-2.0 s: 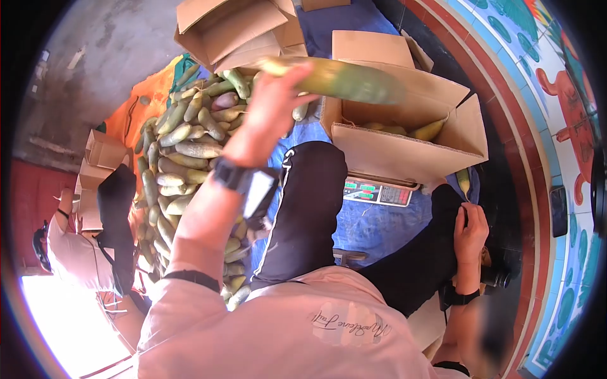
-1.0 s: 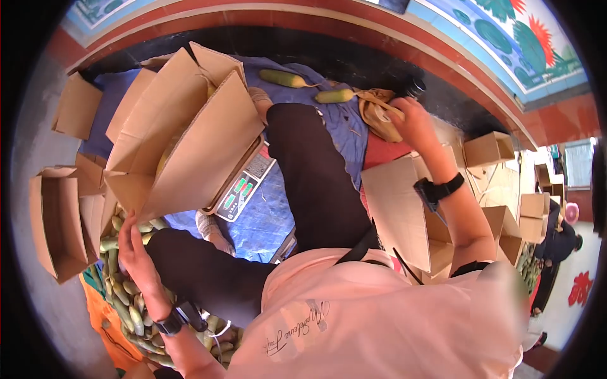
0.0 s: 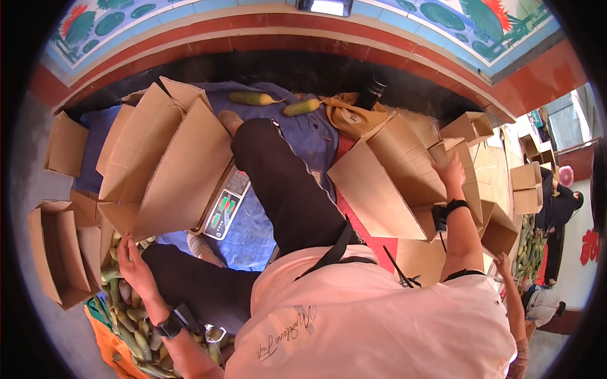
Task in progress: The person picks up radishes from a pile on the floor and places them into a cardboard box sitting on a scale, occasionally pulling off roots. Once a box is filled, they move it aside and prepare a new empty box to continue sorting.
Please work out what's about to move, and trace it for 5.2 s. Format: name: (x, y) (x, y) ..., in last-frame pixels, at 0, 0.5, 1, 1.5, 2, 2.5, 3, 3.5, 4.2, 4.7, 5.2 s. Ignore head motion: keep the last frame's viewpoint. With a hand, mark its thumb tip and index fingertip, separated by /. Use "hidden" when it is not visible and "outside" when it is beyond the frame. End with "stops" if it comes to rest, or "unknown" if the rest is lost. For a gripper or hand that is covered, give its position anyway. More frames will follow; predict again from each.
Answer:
pair of empty cardboard boxes: (408, 180) (402, 177) (410, 145) outside (46, 118) (64, 118) (68, 136) (88, 142) (99, 131) stops
left hand: (127, 242)/(128, 237) (132, 239)/(130, 237) (87, 225)/(83, 222) (79, 232)/(82, 227) (90, 226)/(90, 223) (88, 228)/(88, 224) (88, 228)/(87, 223) (89, 227)/(88, 223) (93, 229)/(91, 224) (99, 226)/(100, 226) (100, 225)/(101, 225)
right hand: (433, 166)/(456, 152) (421, 172)/(424, 167) (447, 142)/(453, 131) unknown

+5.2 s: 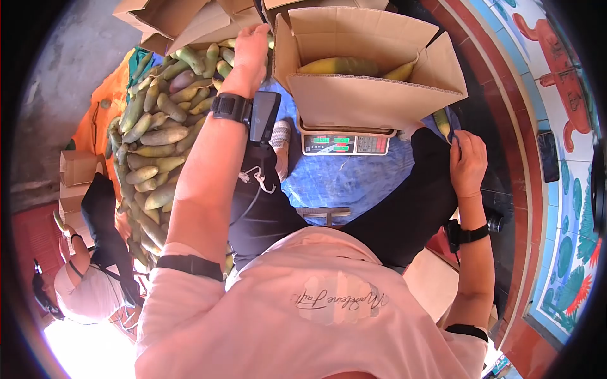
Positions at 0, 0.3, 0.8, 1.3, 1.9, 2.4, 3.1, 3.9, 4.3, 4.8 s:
thick green radish: (161, 195) (161, 195) (161, 195) (159, 197) (164, 200) (176, 163) (357, 34) (353, 79) hidden hidden
left hand: (267, 26)/(262, 27) (208, 29)/(210, 21) (192, 178)/(190, 176) (186, 194)/(176, 187) (177, 192)/(175, 186) (176, 160)/(160, 155) (351, 8)/(337, 3) (194, 118)/(195, 116) (200, 178)/(200, 177) (212, 191)/(212, 190)
right hand: (457, 139)/(459, 132) (456, 136)/(457, 130) (451, 138)/(450, 130) (447, 137)/(446, 129) (443, 135)/(441, 127) (443, 134)/(442, 128) (458, 145)/(460, 139) (457, 145)/(458, 141) (454, 143)/(453, 138) (453, 143)/(453, 138)

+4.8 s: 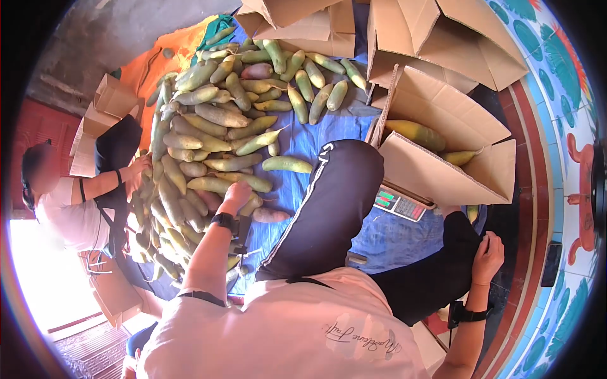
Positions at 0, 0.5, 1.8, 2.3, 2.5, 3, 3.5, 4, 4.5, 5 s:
long olive-green radish: (212, 186) (212, 186) (216, 185) (220, 186) (230, 187) (253, 156) (418, 107) (442, 151) stops
left hand: (249, 192)/(247, 190) (246, 202)/(245, 203) (242, 191)/(226, 180) (242, 182)/(233, 180) (248, 186)/(241, 181) (246, 166)/(249, 152) (411, 124)/(426, 106) (445, 132)/(455, 132) (315, 130)/(324, 121) (265, 187)/(267, 181)
right hand: (488, 237)/(489, 233) (488, 237)/(489, 232) (483, 232)/(484, 228) (481, 228)/(481, 225) (482, 229)/(482, 225) (485, 233)/(487, 231) (489, 240)/(492, 238) (490, 241)/(492, 240) (489, 259)/(490, 251) outside

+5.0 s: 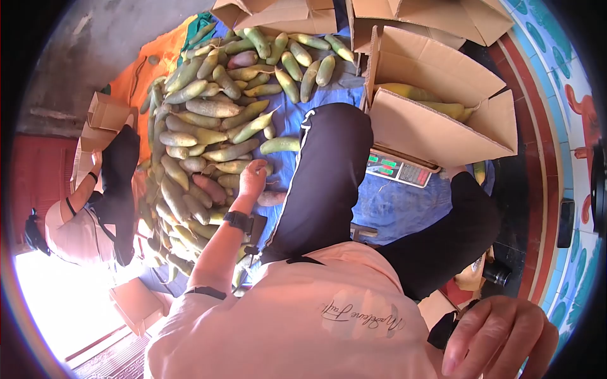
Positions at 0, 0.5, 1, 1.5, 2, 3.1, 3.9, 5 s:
curved light green radish: (281, 145) (281, 145) (281, 145) (281, 145) (281, 145) (289, 151) (280, 166) (429, 95)
left hand: (262, 168)/(264, 162) (261, 185)/(263, 182) (264, 187)/(265, 185) (268, 185)/(268, 183) (274, 164)/(272, 160) (275, 158)/(267, 143) (287, 171)/(273, 170) (433, 84)/(425, 70)

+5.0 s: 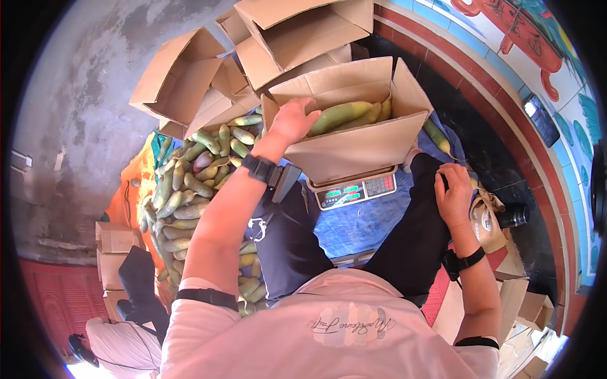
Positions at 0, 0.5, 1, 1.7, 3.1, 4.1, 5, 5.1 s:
curved light green radish: (340, 116) (328, 112) stops
pale green radish with long root: (233, 214) (233, 214) (233, 214) (233, 214) (233, 214) (232, 218) (214, 186) (205, 160)
left hand: (317, 113)/(308, 105) (264, 153)/(261, 142) (260, 153)/(255, 143) (251, 150)/(249, 142) (258, 254)/(253, 250) (252, 202)/(249, 198) (180, 170)/(180, 168) (158, 151)/(159, 152)
right hand: (440, 176)/(442, 173) (438, 175)/(439, 172) (435, 174)/(436, 171) (434, 173)/(435, 170) (427, 169)/(427, 167) (421, 164)/(421, 162) (426, 170)/(427, 167) (429, 171)/(431, 169)

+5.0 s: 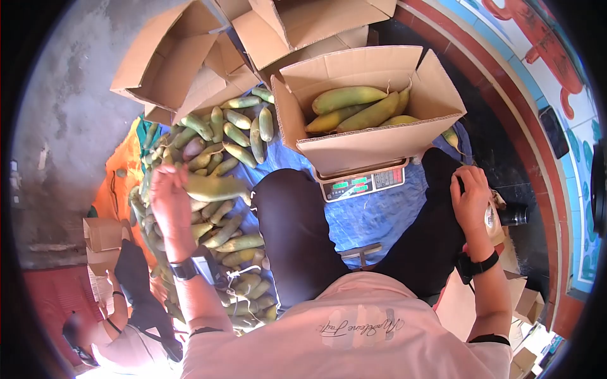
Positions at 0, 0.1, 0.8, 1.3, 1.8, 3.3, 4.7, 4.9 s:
pale green radish with long root: (214, 188) (206, 162) (397, 87) (389, 84) (399, 98) (376, 121) stops
left hand: (173, 174)/(173, 172) (144, 158)/(145, 159) outside (361, 26)/(369, 25) (372, 61)/(376, 58) (255, 237)/(256, 236) (259, 255)/(253, 250) (263, 254)/(258, 250)
right hand: (458, 178)/(460, 176) (460, 180)/(463, 178) (472, 186)/(475, 185) unknown

